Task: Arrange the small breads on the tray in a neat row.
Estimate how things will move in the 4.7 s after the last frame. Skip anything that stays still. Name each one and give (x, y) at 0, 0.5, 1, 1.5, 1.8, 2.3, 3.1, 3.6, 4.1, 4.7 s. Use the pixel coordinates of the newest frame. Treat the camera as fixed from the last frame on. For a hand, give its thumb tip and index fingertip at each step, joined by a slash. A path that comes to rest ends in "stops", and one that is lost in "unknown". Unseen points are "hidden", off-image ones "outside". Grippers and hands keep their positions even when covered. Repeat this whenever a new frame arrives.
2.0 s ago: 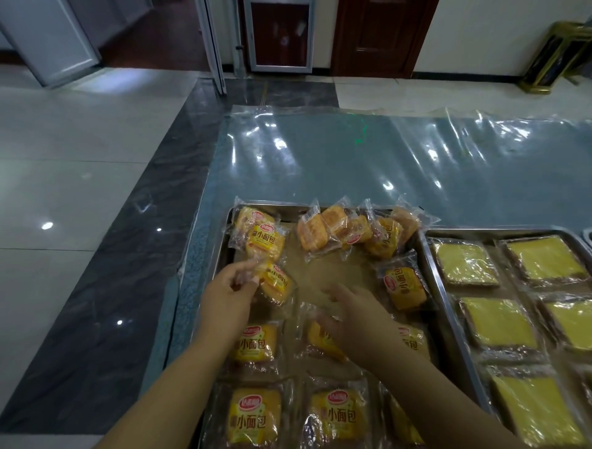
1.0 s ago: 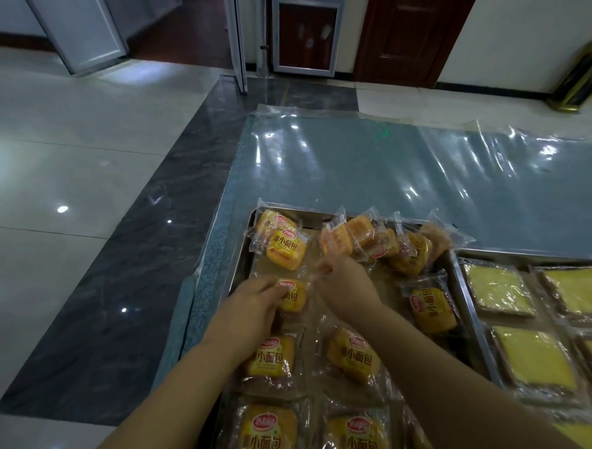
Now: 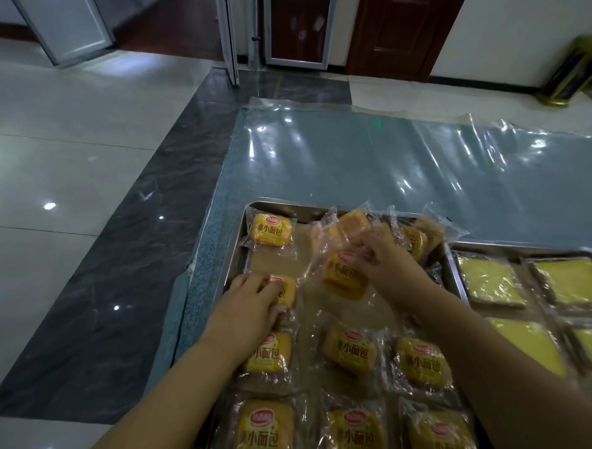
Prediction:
small yellow wrapped bread: (281, 291) (275, 292) (270, 302) (275, 297) stops
small yellow wrapped bread: (346, 274) (353, 295) (342, 313) (349, 318) (348, 316) (344, 317) (339, 316) stops
small yellow wrapped bread: (272, 230) (272, 230) (272, 230) (272, 230) (272, 230) (272, 230) (272, 230) (276, 229) (278, 245) (276, 249)
small yellow wrapped bread: (426, 300) (426, 300) (426, 300) (427, 298) (423, 301) (404, 308) hidden hidden (409, 301) (409, 301)
small yellow wrapped bread: (326, 237) (326, 237) (326, 237) (326, 237) (326, 237) (326, 237) (326, 237) (325, 237) (335, 254) (331, 263)
left hand: (286, 302)/(284, 277) (291, 334)/(287, 290) (289, 343)/(286, 302) (333, 328)/(333, 307) (353, 340)/(357, 317) (350, 344)/(350, 315) (330, 310)/(330, 289) (282, 257)/(281, 226) (288, 267)/(285, 246) (309, 263)/(308, 249)
right hand: (344, 255)/(344, 244) (328, 316)/(340, 280) (321, 337)/(326, 300) (423, 303)/(440, 276) (427, 308)/(423, 281) (398, 298)/(413, 288) (377, 294)/(381, 271) (335, 252)/(339, 247) (346, 267)/(342, 260) (347, 262)/(356, 247)

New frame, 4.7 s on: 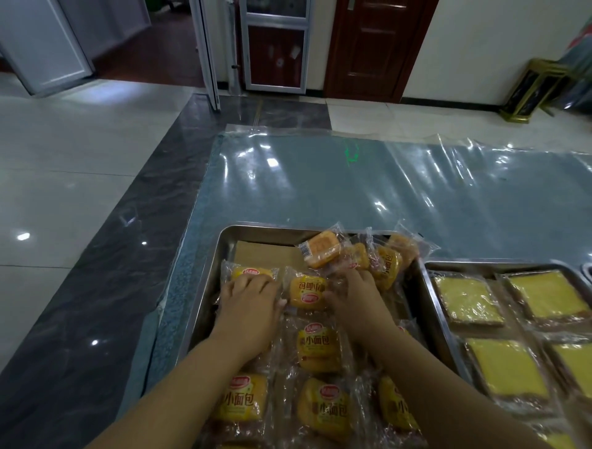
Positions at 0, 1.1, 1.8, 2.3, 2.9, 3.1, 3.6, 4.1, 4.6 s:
small yellow wrapped bread: (252, 280) hidden (244, 278) (258, 283) (258, 283) (258, 283) (260, 283) (259, 289) (245, 290)
small yellow wrapped bread: (308, 292) (308, 275) (319, 297) (319, 297) (319, 297) (319, 297) (319, 297) (319, 297) (323, 300)
small yellow wrapped bread: (323, 247) (323, 247) (323, 247) (299, 237) (276, 252) (267, 271) (275, 238) (260, 248) (260, 248)
left hand: (284, 294)/(284, 278) (274, 262)/(270, 275) (288, 282)/(286, 282) (271, 242)/(276, 253) (251, 246)/(251, 245) (256, 236)/(265, 230) (259, 276)/(264, 263) (265, 272)/(267, 268) (318, 296)/(320, 278)
right hand: (324, 290)/(333, 273) (315, 277)/(328, 263) (327, 265)/(351, 246) (324, 240)/(322, 241) (299, 253)/(305, 237) (284, 254)/(290, 223) (286, 251)/(295, 242) (322, 243)/(325, 234) (357, 260)/(367, 246)

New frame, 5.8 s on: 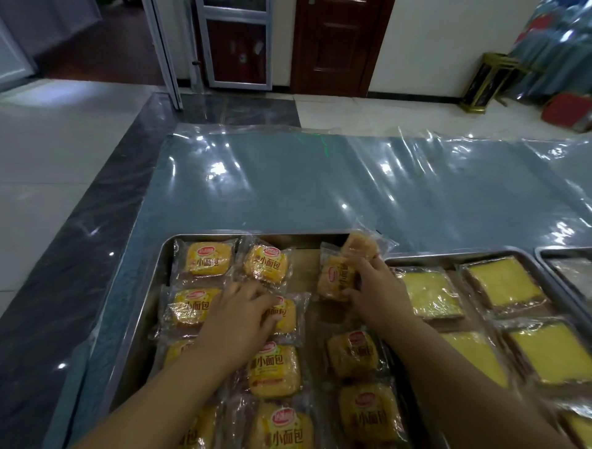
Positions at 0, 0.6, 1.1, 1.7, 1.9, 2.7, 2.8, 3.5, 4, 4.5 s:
small yellow wrapped bread: (193, 306) (193, 306) (193, 306) (193, 306) (193, 306) (193, 306) (193, 306) (193, 306) (193, 306) (193, 321)
small yellow wrapped bread: (280, 316) (281, 316) (285, 312) (282, 313) (282, 313) (285, 316) (285, 316) (285, 316) (275, 317) (265, 318)
small yellow wrapped bread: (207, 258) (207, 258) (207, 258) (207, 258) (207, 258) (207, 258) (207, 258) (209, 260) (208, 268) (208, 270)
small yellow wrapped bread: (266, 263) (266, 263) (266, 263) (266, 263) (266, 263) (273, 268) (275, 268) (272, 267) (277, 267) (277, 269)
small yellow wrapped bread: (338, 278) (337, 302) (343, 306) stops
small yellow wrapped bread: (361, 247) (361, 247) (354, 247) (334, 272) (338, 267) (339, 267) (339, 266) stops
left hand: (282, 311)/(282, 293) (282, 312)/(284, 292) (290, 297)/(289, 281) (278, 301)/(274, 288) (279, 302)/(275, 290) (291, 296)/(281, 264) (294, 297)/(284, 261) (235, 282)/(221, 244) (220, 300)/(213, 263) (221, 342)/(222, 307)
right hand: (342, 290)/(344, 257) (337, 292)/(351, 276) (369, 243)/(384, 234) (334, 303)/(335, 285) (338, 291)/(342, 278) (315, 302)/(325, 263) (313, 302)/(326, 262) (273, 305)/(276, 263) (245, 305)/(264, 266) (263, 338)/(257, 309)

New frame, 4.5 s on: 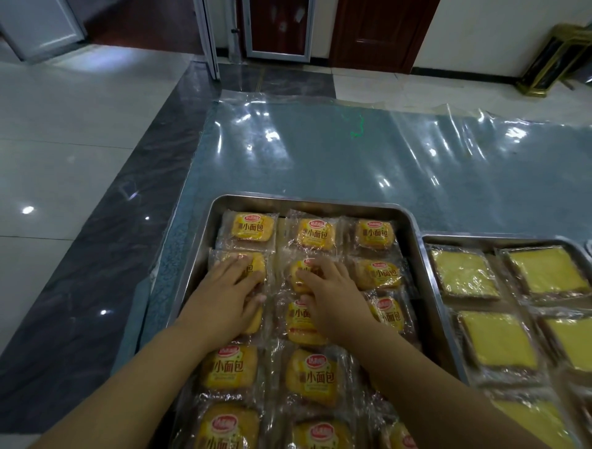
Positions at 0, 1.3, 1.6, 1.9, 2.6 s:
left hand: (264, 291)/(265, 262) outside/(258, 418) outside outside (394, 407)/(393, 365)
right hand: (301, 294)/(296, 268) outside outside outside outside

